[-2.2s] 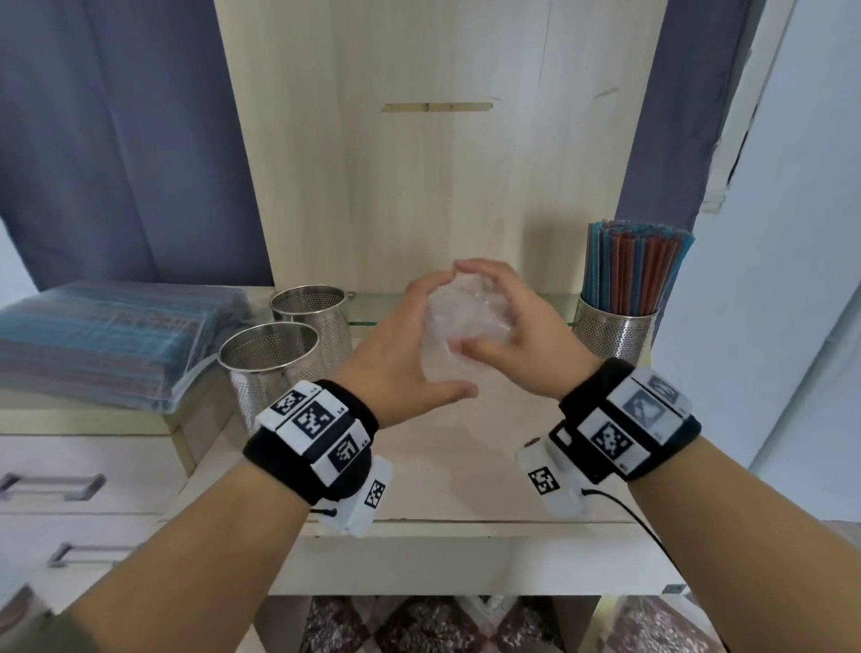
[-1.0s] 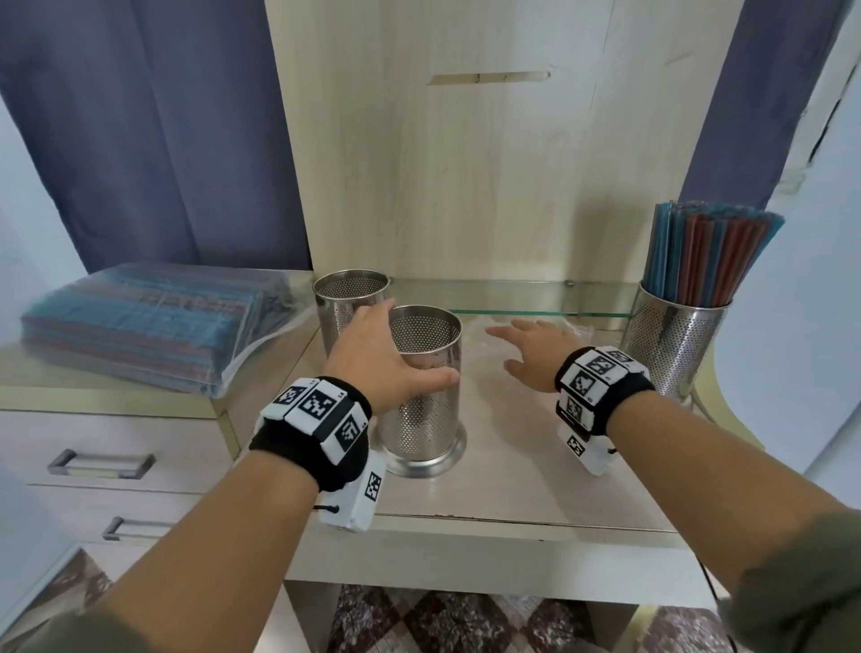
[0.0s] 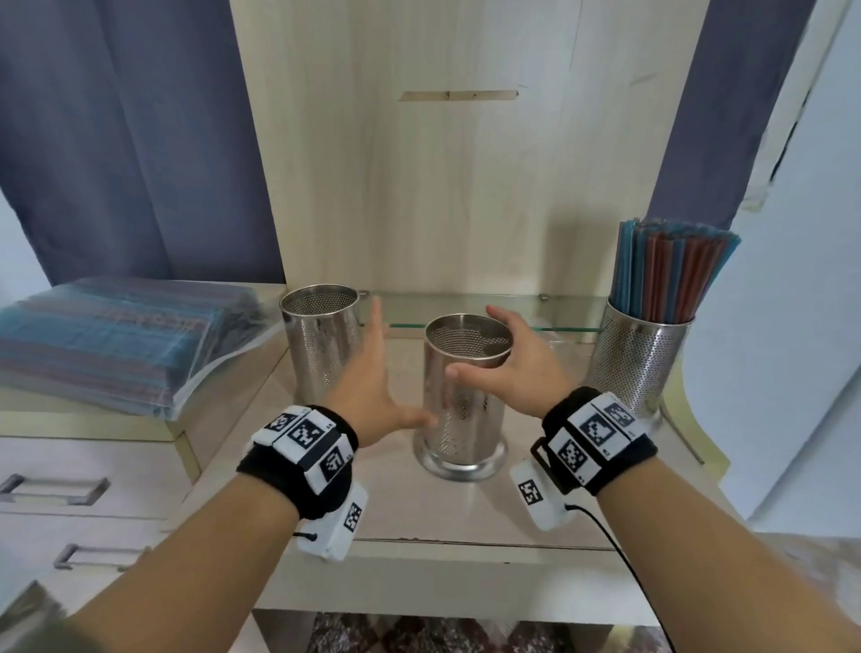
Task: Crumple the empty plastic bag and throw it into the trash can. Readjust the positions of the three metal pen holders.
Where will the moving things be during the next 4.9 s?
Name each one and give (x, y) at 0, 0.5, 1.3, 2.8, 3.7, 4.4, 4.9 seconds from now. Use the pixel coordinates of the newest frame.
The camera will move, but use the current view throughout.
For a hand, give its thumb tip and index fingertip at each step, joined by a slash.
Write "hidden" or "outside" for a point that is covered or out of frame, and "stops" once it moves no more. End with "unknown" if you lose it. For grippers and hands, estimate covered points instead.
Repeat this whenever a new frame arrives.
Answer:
perforated metal pen holder: (464, 397) (534, 385) (539, 391) (541, 390) (526, 415) stops
plastic bag of colored straws: (128, 345) (128, 345) (178, 199) (424, 382) (414, 391) (408, 389) (402, 391)
left hand: (443, 422)/(373, 297) (249, 373)/(212, 278) (106, 159)/(117, 172) (377, 239)/(373, 229) (382, 252)/(401, 257) (417, 261)/(410, 264) (393, 248)/(389, 267)
right hand: (447, 372)/(487, 309) (509, 352)/(562, 304) (512, 354)/(566, 306) (511, 357)/(571, 309) (425, 255)/(412, 260) (408, 248)/(412, 272) (403, 249)/(408, 280)

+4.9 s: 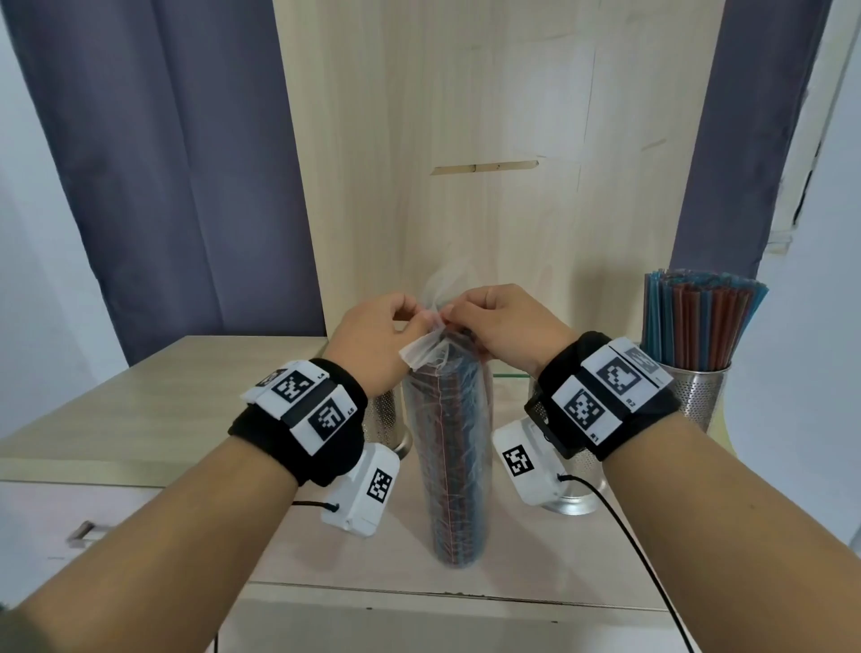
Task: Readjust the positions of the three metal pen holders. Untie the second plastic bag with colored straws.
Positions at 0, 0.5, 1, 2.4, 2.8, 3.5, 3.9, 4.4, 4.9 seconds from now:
plastic bag of colored straws: (451, 442) (452, 445) (454, 447) (453, 439) (457, 432) (466, 428) (466, 431) (466, 427) (469, 436)
left hand: (434, 309)/(431, 325) (446, 301)/(434, 328) (438, 314)/(436, 335) (451, 319)/(464, 315) (439, 296)/(422, 249) (429, 344)/(404, 355) (436, 373)/(427, 375) (455, 406)/(423, 297) (453, 454)/(470, 384)
right hand: (443, 308)/(448, 335) (439, 310)/(441, 326) (443, 321)/(448, 335) (469, 319)/(435, 293) (484, 317)/(492, 269) (496, 349)/(530, 351) (496, 372)/(509, 364) (499, 404)/(512, 296) (492, 443)/(450, 388)

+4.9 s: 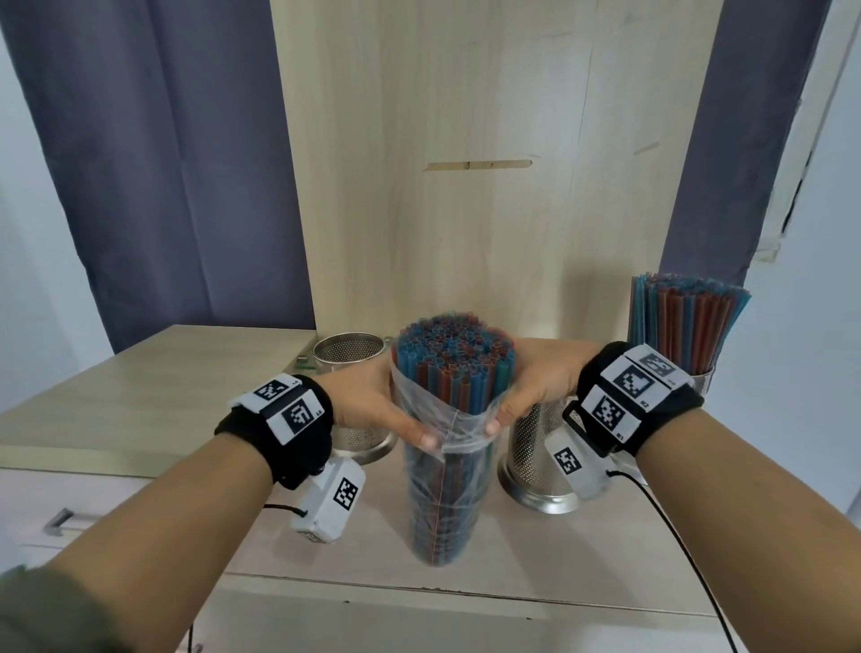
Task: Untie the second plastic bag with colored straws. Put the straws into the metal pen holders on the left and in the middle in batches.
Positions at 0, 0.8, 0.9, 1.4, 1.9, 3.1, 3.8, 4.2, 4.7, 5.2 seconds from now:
perforated metal pen holder: (540, 447) (540, 447) (540, 447) (540, 447) (552, 434) (581, 437) (580, 420) stops
plastic bag of colored straws: (451, 434) (442, 408) (441, 404) (434, 401) (446, 390) (452, 389) (448, 394) (442, 399) (439, 398) (445, 403)
left hand: (433, 451)/(455, 382) (467, 442)/(410, 339) (468, 444)/(400, 339) (463, 456)/(392, 346) (482, 390)/(386, 323) (460, 347)/(382, 322) (420, 313)/(406, 338) (428, 321)/(417, 329) (421, 296)/(412, 293) (416, 259)/(394, 273)
right hand: (472, 442)/(434, 385) (438, 425)/(466, 340) (437, 428)/(462, 346) (503, 385)/(533, 333) (523, 410)/(582, 343) (545, 414)/(596, 340) (448, 347)/(504, 320) (435, 343)/(493, 328) (451, 337)/(474, 332) (452, 330)/(470, 327)

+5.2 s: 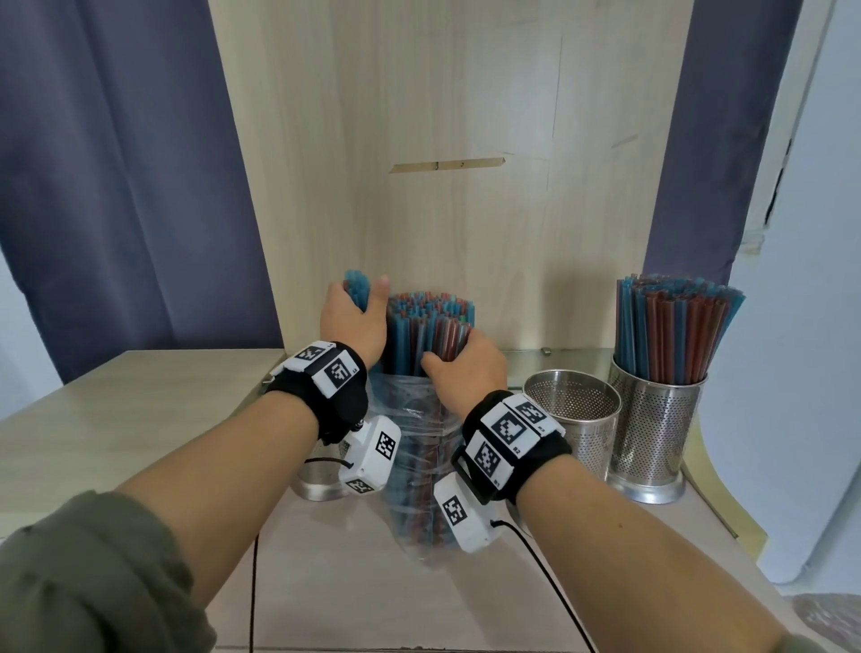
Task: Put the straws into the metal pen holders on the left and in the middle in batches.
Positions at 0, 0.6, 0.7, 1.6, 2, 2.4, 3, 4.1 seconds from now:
perforated metal pen holder: (572, 432) (572, 432) (572, 432) (572, 432) (572, 432) (572, 432) (572, 432) (567, 466)
bunch of blue straws: (366, 337) (324, 265) (309, 251) (324, 239) (393, 286) (395, 301) (412, 312) (542, 364)
bunch of mostly red straws: (455, 345) (454, 328) (458, 320) (648, 194) (599, 361) (570, 377) (586, 360) (586, 360)
left hand: (381, 272)/(359, 287) (311, 142)/(304, 160) (291, 119)/(286, 142) (292, 74)/(291, 107) (357, 128)/(351, 155) (364, 145)/(358, 172) (381, 167)/(375, 192) (562, 291)/(548, 309)
right hand: (426, 347)/(446, 342) (439, 310)/(450, 314) (441, 298)/(453, 305) (679, 81)/(697, 68) (571, 285)/(580, 282) (539, 343)/(550, 344) (572, 383)/(574, 357) (536, 452)/(581, 372)

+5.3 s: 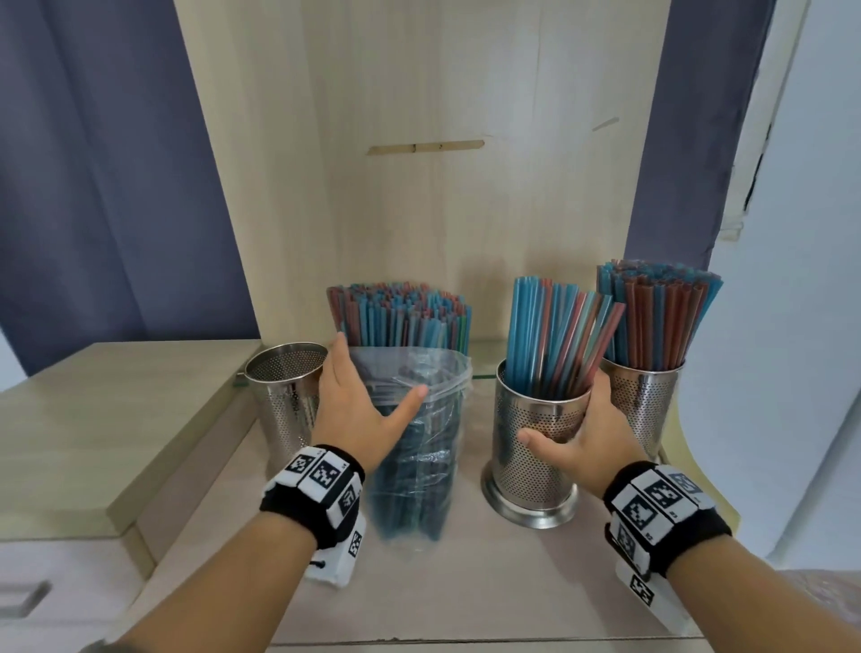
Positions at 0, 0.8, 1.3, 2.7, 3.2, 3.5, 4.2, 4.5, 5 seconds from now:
plastic bag of colored straws: (408, 411) (405, 409) (401, 412) (404, 408) (402, 409) (400, 409) (407, 410) (410, 411) (413, 429)
bunch of mostly teal straws: hidden hidden hidden (446, 320) (461, 298) (458, 281) (546, 140) (559, 253) (600, 432)
left hand: (420, 387)/(338, 334) (422, 383)/(334, 344) (418, 382)/(331, 345) (412, 376)/(327, 344) (414, 377)/(328, 343) (412, 376)/(329, 343) (407, 378)/(331, 345) (402, 353)/(336, 319) (372, 311)/(348, 336)
right hand: (518, 438)/(568, 362) (428, 326)/(457, 323) (424, 328)/(460, 315) (428, 305)/(431, 321) (447, 230)/(458, 243) (440, 197)/(453, 215) outside/(587, 25) (552, 99)/(570, 129) (533, 299)/(556, 314)

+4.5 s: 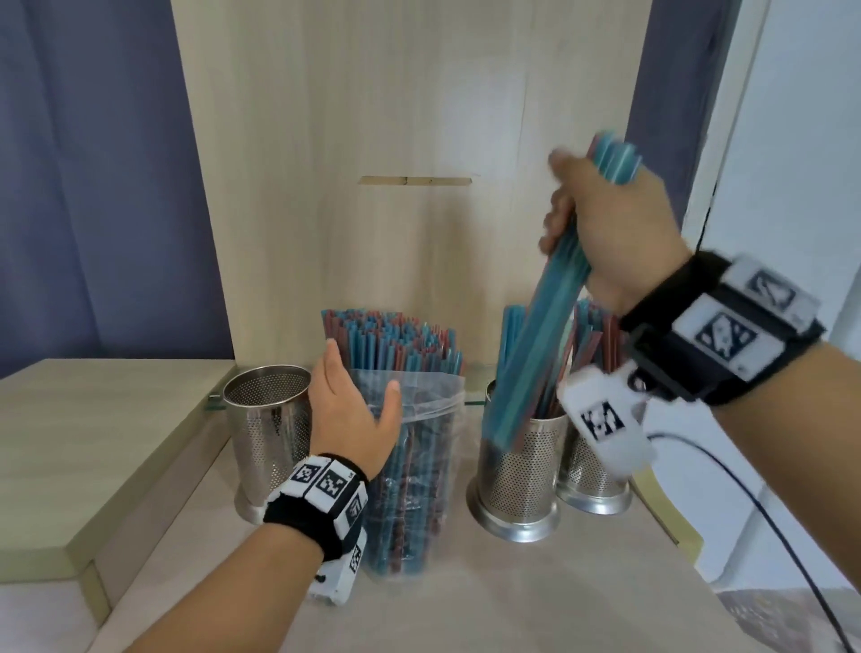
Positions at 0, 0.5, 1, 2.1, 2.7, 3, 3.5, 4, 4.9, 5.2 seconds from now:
plastic bag of colored straws: (402, 439) (409, 459) stops
bunch of mostly teal straws: (556, 294) (587, 460) (586, 473) (644, 285) (511, 377) (501, 376) (509, 388) (499, 371) (499, 375) (505, 369)
bunch of blue and red straws: hidden (347, 343) (329, 344) (336, 241) (357, 282) (365, 286) (378, 286) (377, 279) (409, 268) (440, 287)
left hand: (392, 379)/(326, 343) (360, 336)/(335, 360) (344, 277)/(323, 297) (297, 108)/(305, 134) (326, 156)/(330, 184) (339, 164)/(341, 191) (351, 166)/(353, 196) (353, 153)/(355, 181) (383, 139)/(381, 169) (411, 161)/(405, 193)
right hand: (551, 155)/(567, 184) (526, 332)/(547, 348) (501, 366)/(521, 367) (681, 173)/(690, 193) (495, 316)/(503, 322) (479, 326)/(509, 312) (537, 371)/(591, 339) (465, 375)/(534, 313) (474, 355)/(519, 315) (532, 381)/(511, 335)

